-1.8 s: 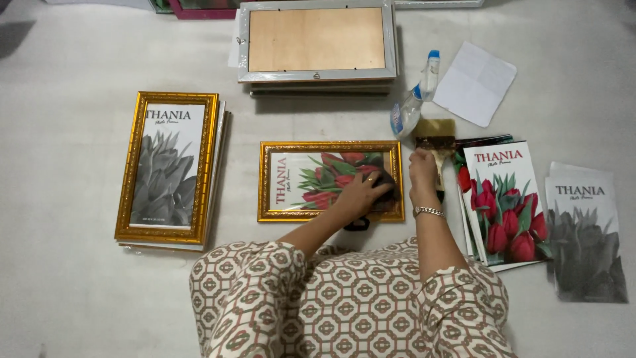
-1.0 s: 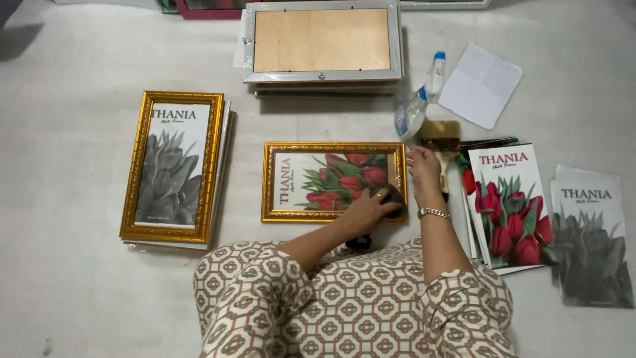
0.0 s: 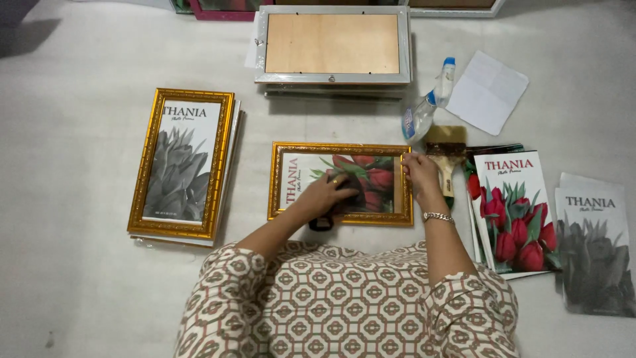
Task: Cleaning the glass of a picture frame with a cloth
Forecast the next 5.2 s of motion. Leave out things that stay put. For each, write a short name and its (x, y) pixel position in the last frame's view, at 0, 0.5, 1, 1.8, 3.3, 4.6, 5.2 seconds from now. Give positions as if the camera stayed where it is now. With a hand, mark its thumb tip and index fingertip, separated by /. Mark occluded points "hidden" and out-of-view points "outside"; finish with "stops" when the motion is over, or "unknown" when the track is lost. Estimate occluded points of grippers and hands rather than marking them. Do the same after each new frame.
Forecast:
dark cleaning cloth: (345, 191) (341, 191) (321, 163) (295, 186) (294, 165) (285, 196) (284, 149)
left hand: (342, 195)/(357, 189) (337, 200)/(350, 188) (319, 165)/(329, 152) (291, 192)/(299, 180) (289, 172)/(296, 155) (274, 216)/(282, 196) (277, 158)/(286, 137)
right hand: (405, 160)/(403, 156) (406, 161)/(403, 158) (400, 165)/(399, 165) (394, 171)/(395, 168) (394, 171)/(400, 166) (395, 175)/(399, 169) (396, 177)/(400, 171)

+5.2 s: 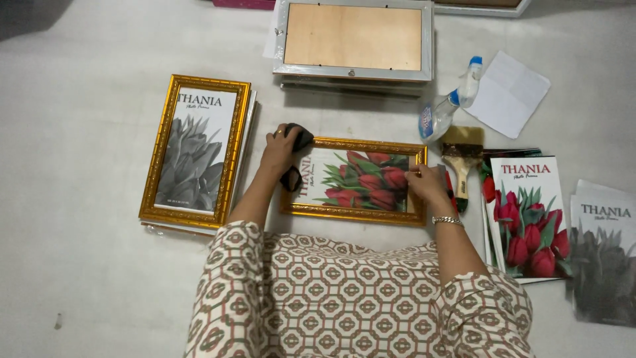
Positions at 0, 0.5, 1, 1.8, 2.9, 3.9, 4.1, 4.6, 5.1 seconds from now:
dark cleaning cloth: (296, 142) (366, 145) (412, 154) (353, 167) (326, 179) (292, 189) (319, 189) (405, 198) (299, 194)
left hand: (289, 151)/(299, 130) (367, 153)/(371, 135) (408, 165)/(422, 155) (353, 173)/(360, 159) (324, 192)/(329, 173) (279, 194)/(293, 183) (311, 197)/(325, 184) (394, 208)/(409, 198) (292, 206)/(305, 192)
right hand: (408, 176)/(412, 171) (415, 169)/(414, 168) (431, 156)/(431, 156) (426, 156)/(424, 157) (421, 156)/(422, 153) (411, 161)/(412, 158) (414, 158)/(414, 156) stops

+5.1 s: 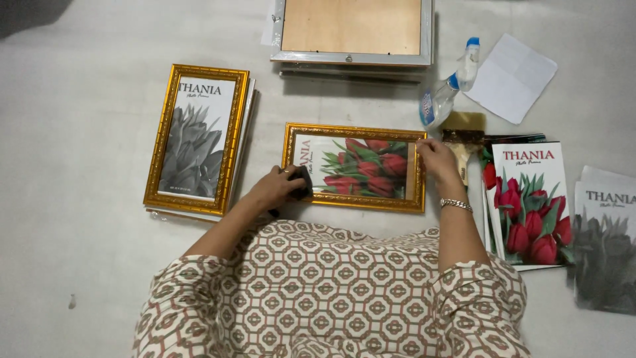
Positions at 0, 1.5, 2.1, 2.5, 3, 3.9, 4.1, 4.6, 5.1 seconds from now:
dark cleaning cloth: (299, 184) (368, 162) (342, 155) (326, 144) (415, 140) (293, 166) (290, 188) (313, 131) (317, 192)
left hand: (292, 195)/(305, 181) (363, 171)/(376, 161) (337, 156)/(351, 148) (322, 151)/(332, 140) (418, 151)/(431, 142) (285, 172)/(295, 155) (278, 203)/(293, 188) (308, 138)/(317, 121) (304, 208)/(319, 195)
right hand: (417, 146)/(417, 144) (417, 144)/(417, 142) (416, 145)/(417, 143) (415, 145)/(417, 142) (431, 141)/(429, 140) (424, 143)/(424, 140) (419, 145)/(419, 142) stops

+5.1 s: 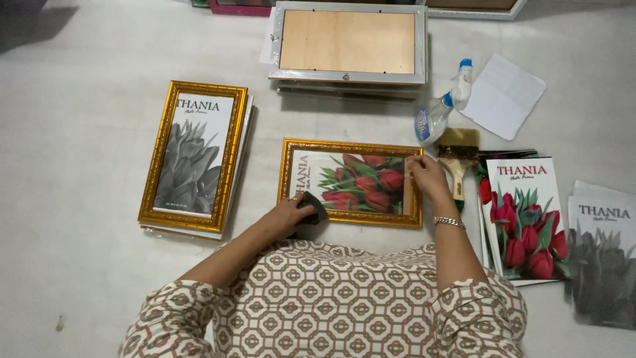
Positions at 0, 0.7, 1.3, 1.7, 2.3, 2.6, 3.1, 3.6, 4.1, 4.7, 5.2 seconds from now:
dark cleaning cloth: (311, 208) (333, 165) (354, 167) (376, 198) (372, 158) (380, 189) (391, 176) (399, 212) (404, 163) (412, 202) (397, 206)
left hand: (298, 224)/(313, 211) (330, 171)/(339, 158) (350, 169)/(361, 160) (368, 207)/(382, 193) (369, 157)/(379, 145) (377, 188)/(390, 180) (384, 177)/(400, 167) (392, 221)/(410, 209) (404, 168)/(416, 153) (407, 230)/(419, 204) (297, 186)/(280, 171)
right hand: (409, 165)/(408, 161) (407, 164)/(407, 162) (403, 164)/(404, 161) (404, 165)/(404, 161) (403, 164)/(403, 161) (406, 164)/(405, 160) (403, 162)/(405, 159) (414, 156)/(412, 154) (419, 153)/(417, 151) (420, 154)/(418, 151) (397, 184)/(413, 185)

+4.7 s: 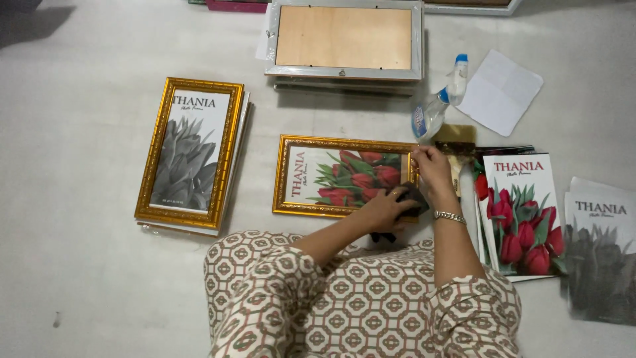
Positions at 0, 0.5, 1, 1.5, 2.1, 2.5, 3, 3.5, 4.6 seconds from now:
dark cleaning cloth: (408, 201) (394, 204) (366, 203) (298, 185) (361, 167) (296, 152) (415, 157) (304, 178) (367, 194)
left hand: (403, 228)/(416, 202) (294, 184)/(276, 169) (284, 172)/(267, 161) (277, 162)/(266, 159) (282, 167)/(266, 159) (279, 162)/(269, 158) (291, 168)/(268, 160) (287, 169)/(268, 159) (286, 170)/(269, 160)
right hand: (416, 152)/(414, 149) (394, 182)/(410, 183) (346, 213)/(359, 190) (297, 207)/(286, 190) (352, 185)/(353, 161) (294, 166)/(283, 152) (409, 172)/(412, 148) (303, 205)/(291, 180) (380, 208)/(362, 191)

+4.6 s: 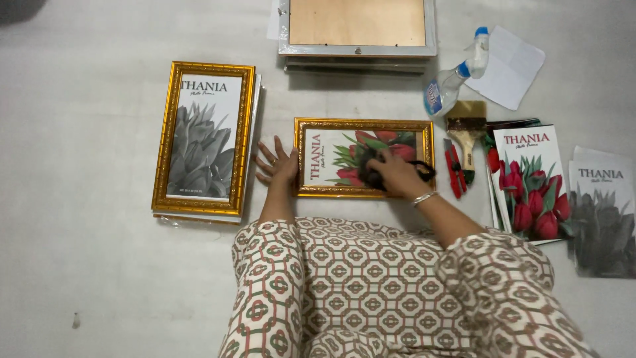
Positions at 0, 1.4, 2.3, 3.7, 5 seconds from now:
dark cleaning cloth: (376, 167) (415, 164) (386, 159) (319, 185) (304, 128)
right hand: (389, 180)/(370, 165) (418, 178)/(415, 159) (393, 175)/(386, 155) (333, 207)/(318, 187) (309, 148)/(296, 123)

